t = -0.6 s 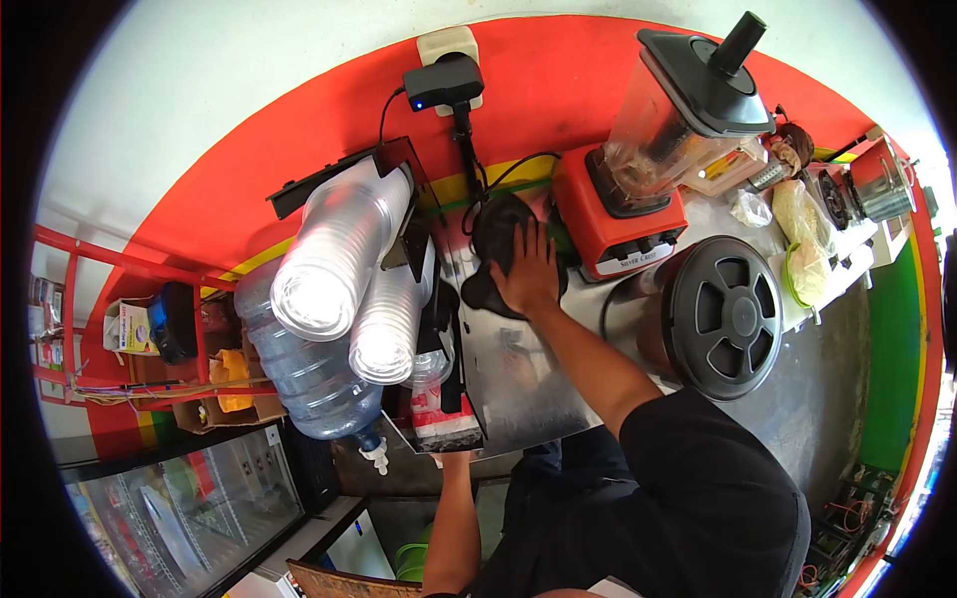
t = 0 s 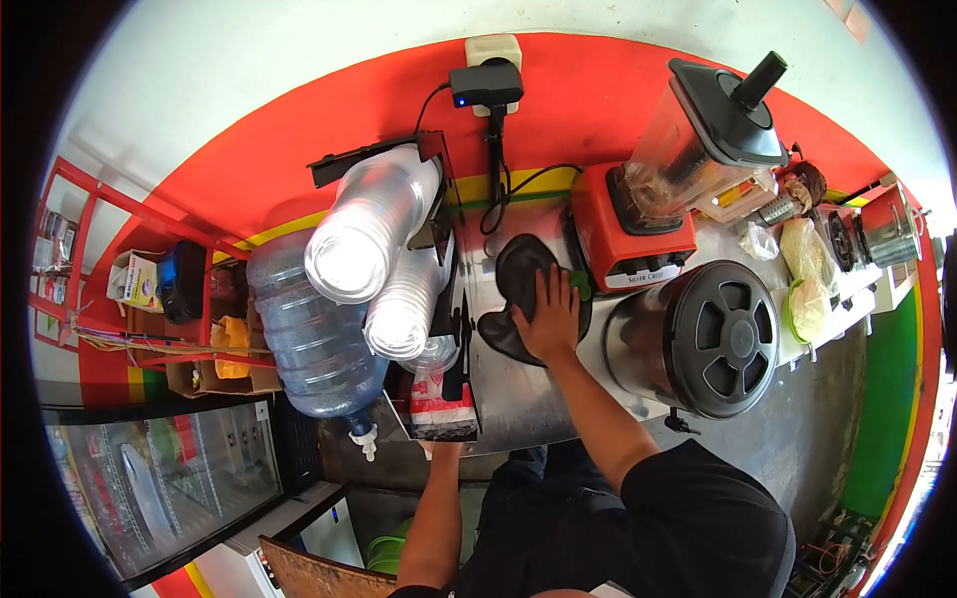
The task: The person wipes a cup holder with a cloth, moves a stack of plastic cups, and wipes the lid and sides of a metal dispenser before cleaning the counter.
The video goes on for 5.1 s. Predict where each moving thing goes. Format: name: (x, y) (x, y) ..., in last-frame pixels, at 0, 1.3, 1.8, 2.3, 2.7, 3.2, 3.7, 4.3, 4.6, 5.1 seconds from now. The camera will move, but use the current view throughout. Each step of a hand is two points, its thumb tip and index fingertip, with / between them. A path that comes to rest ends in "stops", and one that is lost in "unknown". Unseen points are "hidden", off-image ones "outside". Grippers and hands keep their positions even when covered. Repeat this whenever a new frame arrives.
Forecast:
dark grey and green cloth: (529, 299) (510, 258) (538, 325) (509, 291) (554, 369) (509, 415) (483, 446) (456, 443) (475, 481) (586, 440)
left hand: (449, 398)/(434, 383) (511, 408)/(500, 369) (510, 405)/(500, 372) (511, 404)/(500, 375) (496, 420)/(492, 407) (464, 462)/(457, 456) (467, 487)/(483, 475) (481, 507)/(476, 490) (470, 511)/(468, 494) (586, 430)/(555, 411)
right hand: (518, 307)/(541, 269) (481, 258)/(491, 223) (521, 340)/(537, 297) (483, 311)/(477, 275) (539, 392)/(538, 354) (490, 441)/(472, 413) (495, 473)/(471, 468) (461, 453)/(424, 442) (481, 487)/(457, 496) (679, 476)/(669, 461)

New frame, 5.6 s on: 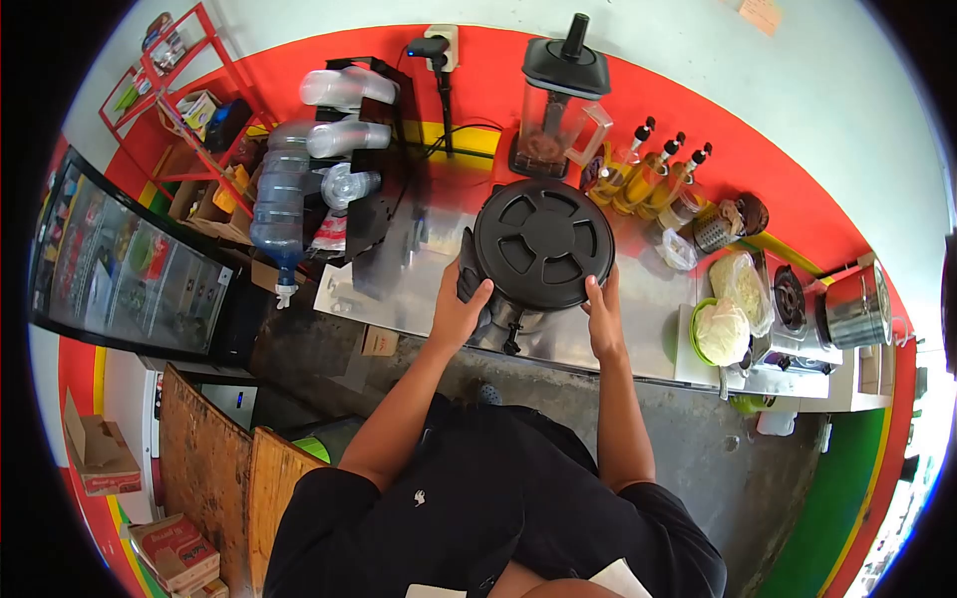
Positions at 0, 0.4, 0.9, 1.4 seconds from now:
dark grey and green cloth: (471, 277) (407, 272) (374, 229) (383, 204)
steel drink dispenser with black lid: (540, 254) (474, 238) (433, 200) (432, 168)
left hand: (487, 278)/(469, 250) (415, 266)/(407, 247) (408, 240)/(373, 212) (404, 201)/(376, 182)
right hand: (584, 276)/(605, 254) (508, 260)/(539, 232) (478, 203)/(496, 182) (436, 183)/(469, 140)

